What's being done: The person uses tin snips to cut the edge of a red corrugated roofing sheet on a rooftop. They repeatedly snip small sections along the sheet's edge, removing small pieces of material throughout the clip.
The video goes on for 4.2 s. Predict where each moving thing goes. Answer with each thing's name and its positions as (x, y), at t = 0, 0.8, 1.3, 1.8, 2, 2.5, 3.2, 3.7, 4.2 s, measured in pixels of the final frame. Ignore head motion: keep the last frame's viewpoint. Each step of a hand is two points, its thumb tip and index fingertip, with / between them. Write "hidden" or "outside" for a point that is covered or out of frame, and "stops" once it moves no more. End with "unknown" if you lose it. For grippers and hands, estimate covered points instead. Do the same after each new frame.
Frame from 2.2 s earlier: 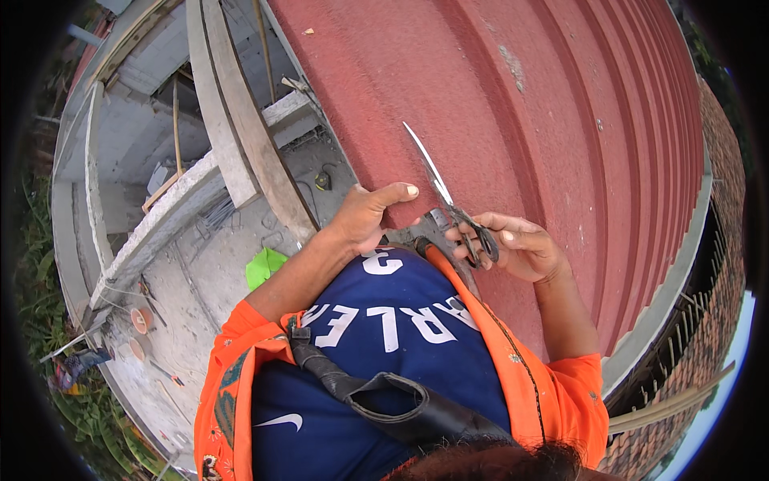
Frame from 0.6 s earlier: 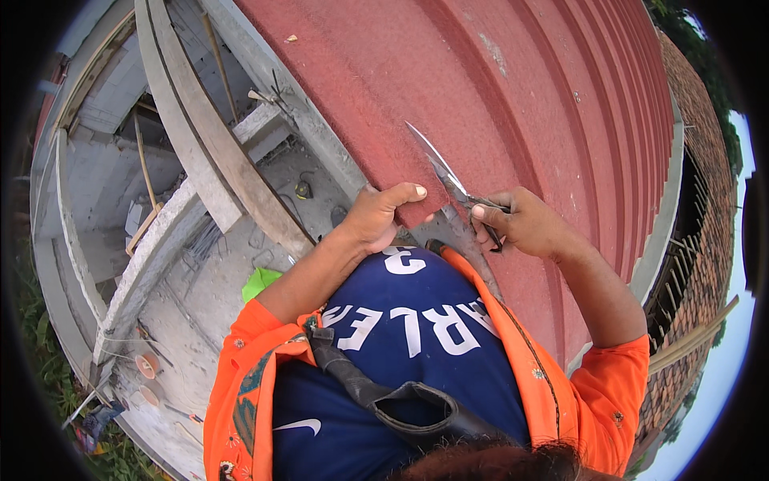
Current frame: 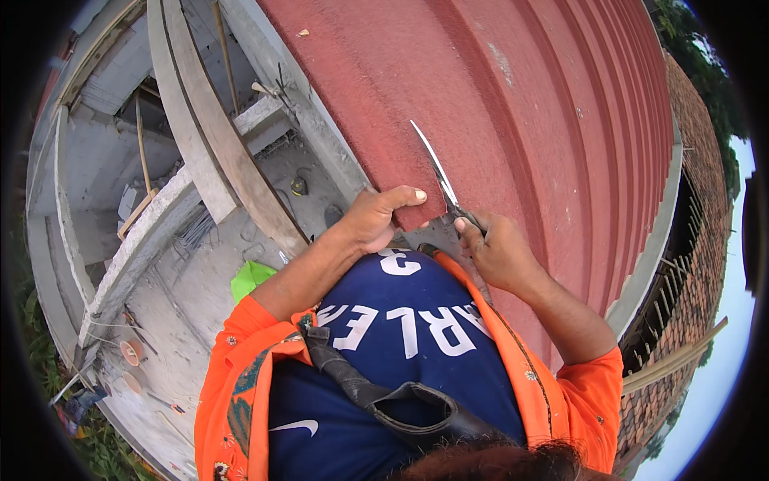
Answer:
metal snips with black handles: (449, 198) (446, 185) (443, 179) (438, 167) (439, 167) (434, 154) (429, 139) (421, 124) (410, 108)
right hand: (460, 221)/(466, 238) (455, 209)/(462, 228) (455, 200)/(464, 217) (450, 191)/(460, 212) (450, 189)/(459, 211) (448, 175)/(460, 198) (442, 158)/(455, 181) (431, 139)/(447, 170) (418, 119)/(436, 151)

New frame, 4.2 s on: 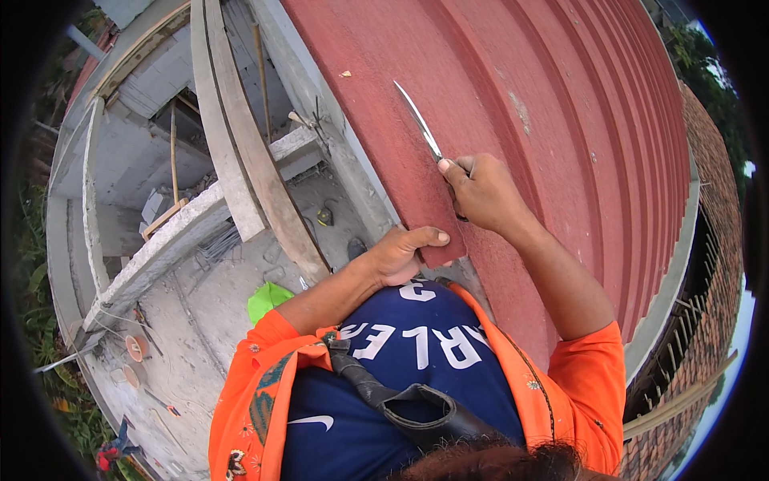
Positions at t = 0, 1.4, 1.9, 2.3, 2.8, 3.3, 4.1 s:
metal snips with black handles: (435, 152) (485, 192) (480, 215) (475, 177) (462, 181) (439, 144) (426, 131)
left hand: (442, 236)/(453, 227) (439, 228)/(439, 212) (407, 135)/(397, 130) (406, 144)/(413, 132) (408, 162)/(419, 146) (413, 161)/(420, 147) (416, 165)/(423, 151)
right hand: (442, 162)/(456, 192) (496, 215)/(498, 223) (486, 241)/(486, 247) (488, 208)/(477, 211) (487, 212)/(481, 221) (463, 166)/(455, 180) (433, 136)/(448, 168)

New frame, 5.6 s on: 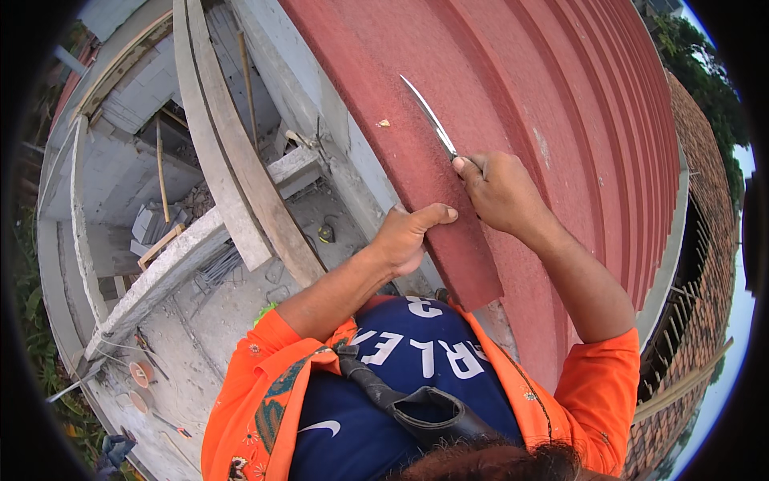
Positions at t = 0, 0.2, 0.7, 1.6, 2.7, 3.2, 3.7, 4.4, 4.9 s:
metal snips with black handles: (448, 147) (446, 145) (437, 129) (428, 111) (424, 106) (437, 123) (430, 112) (436, 109) (497, 181)
left hand: (451, 212)/(454, 192) (451, 212)/(453, 192) (451, 213)/(451, 190) (450, 213)/(450, 190) (452, 209)/(454, 188) (454, 209)/(452, 188) (456, 210)/(457, 186) (454, 209)/(455, 185) (442, 201)/(436, 193)
right hand: (458, 160)/(474, 184) (457, 160)/(471, 183) (449, 138)/(467, 166) (440, 118)/(458, 145) (435, 113)/(448, 140) (443, 140)/(452, 159) (434, 120)/(444, 154) (443, 116)/(450, 143) (526, 198)/(504, 213)

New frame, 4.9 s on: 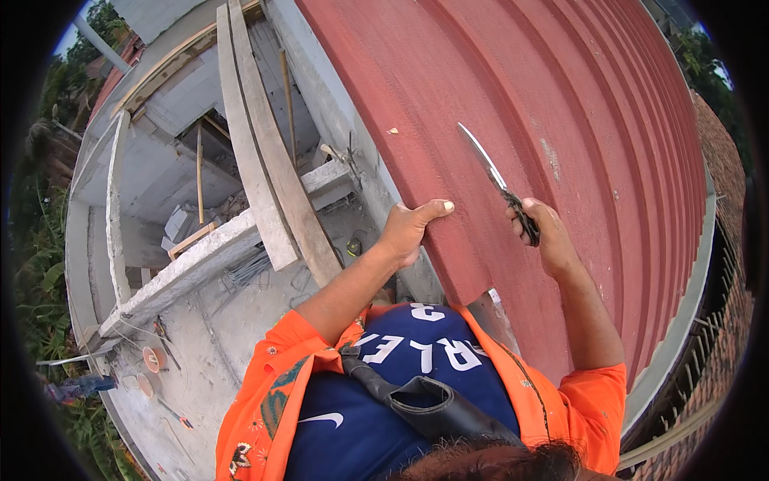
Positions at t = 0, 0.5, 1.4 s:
metal snips with black handles: (501, 186) (504, 214) (509, 213)
left hand: (448, 204)/(446, 199) (413, 209)/(406, 209) (421, 146)/(396, 148)
right hand: (529, 201)/(509, 218) (502, 244)/(502, 244) (502, 247)/(512, 246)

